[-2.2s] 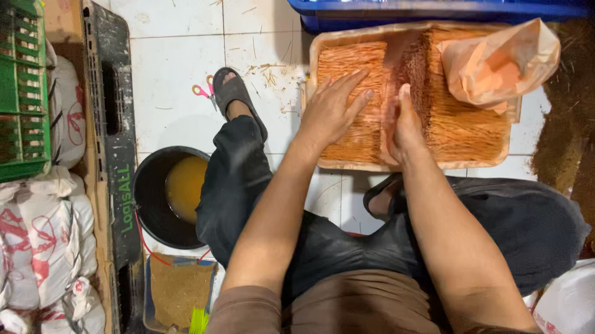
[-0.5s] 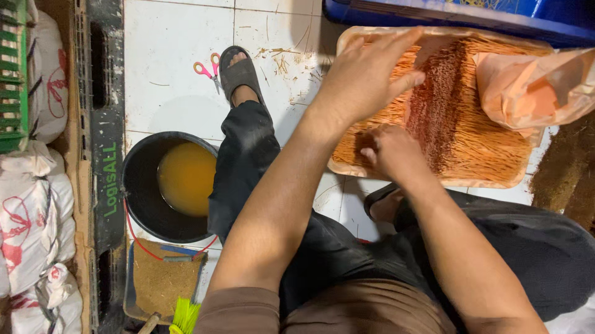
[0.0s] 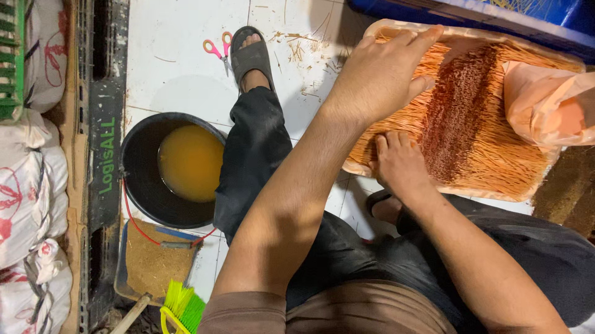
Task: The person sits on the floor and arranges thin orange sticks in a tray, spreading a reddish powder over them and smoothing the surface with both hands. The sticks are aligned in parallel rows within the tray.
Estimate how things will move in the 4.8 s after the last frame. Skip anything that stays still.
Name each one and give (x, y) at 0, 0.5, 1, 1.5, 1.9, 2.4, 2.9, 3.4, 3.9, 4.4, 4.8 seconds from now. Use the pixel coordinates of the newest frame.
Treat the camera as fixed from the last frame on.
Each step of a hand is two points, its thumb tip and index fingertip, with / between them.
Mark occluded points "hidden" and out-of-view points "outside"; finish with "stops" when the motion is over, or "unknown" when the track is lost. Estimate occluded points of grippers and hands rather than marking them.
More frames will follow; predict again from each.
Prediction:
left hand: (429, 79)/(434, 24) (423, 87)/(427, 33) (426, 92)/(435, 35) (427, 95)/(439, 36) (431, 99)/(440, 37) (432, 105)/(443, 39) (431, 103)/(443, 40) (432, 104)/(442, 41) (432, 103)/(443, 40) (431, 105)/(441, 42) (434, 96)/(442, 27)
right hand: (371, 164)/(382, 140) (374, 172)/(378, 135) (379, 155)/(379, 135) (382, 160)/(375, 126) (382, 156)/(378, 130) (385, 157)/(377, 131) (375, 163)/(381, 130) (380, 157)/(381, 133) (391, 150)/(384, 128) (383, 154)/(379, 142) (394, 128)/(401, 115)

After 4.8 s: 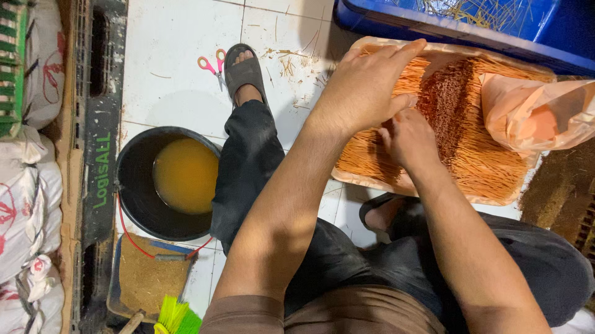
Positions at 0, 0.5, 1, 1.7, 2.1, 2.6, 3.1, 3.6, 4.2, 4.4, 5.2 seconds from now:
right hand: (380, 133)/(387, 120) (378, 138)/(386, 129) (378, 136)/(383, 136) (382, 113)/(381, 106) (371, 113)/(372, 99) (370, 128)/(367, 120) (382, 130)/(381, 129) (386, 129)/(382, 124) (387, 101)/(387, 83) (383, 124)/(381, 110) (374, 94)/(373, 76)

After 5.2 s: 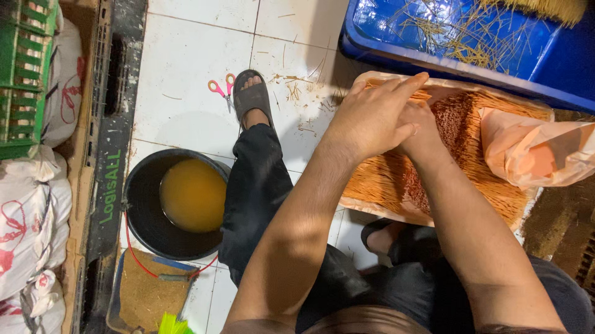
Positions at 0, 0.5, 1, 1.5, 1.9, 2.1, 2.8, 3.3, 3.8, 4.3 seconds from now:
bunch of thin orange sticks: (380, 147) (379, 148) (381, 150) (382, 150) (390, 148) (382, 151) (386, 155) (393, 154) stops
left hand: (412, 128)/(421, 72) (414, 129)/(417, 70) (409, 131)/(412, 74) (409, 132)/(411, 75) (405, 131)/(409, 75) (407, 130)/(409, 72) (409, 138)/(412, 78) (391, 161)/(391, 106) (379, 178)/(367, 128) (443, 175)/(452, 103)
right hand: (379, 123)/(379, 106) (398, 118)/(396, 111) (393, 127)/(396, 120) (395, 115)/(395, 105) (362, 119)/(362, 99) (432, 106)/(428, 103) (440, 124)/(413, 125) (431, 142)/(410, 143) (436, 145)/(413, 140) (347, 159)/(369, 130)

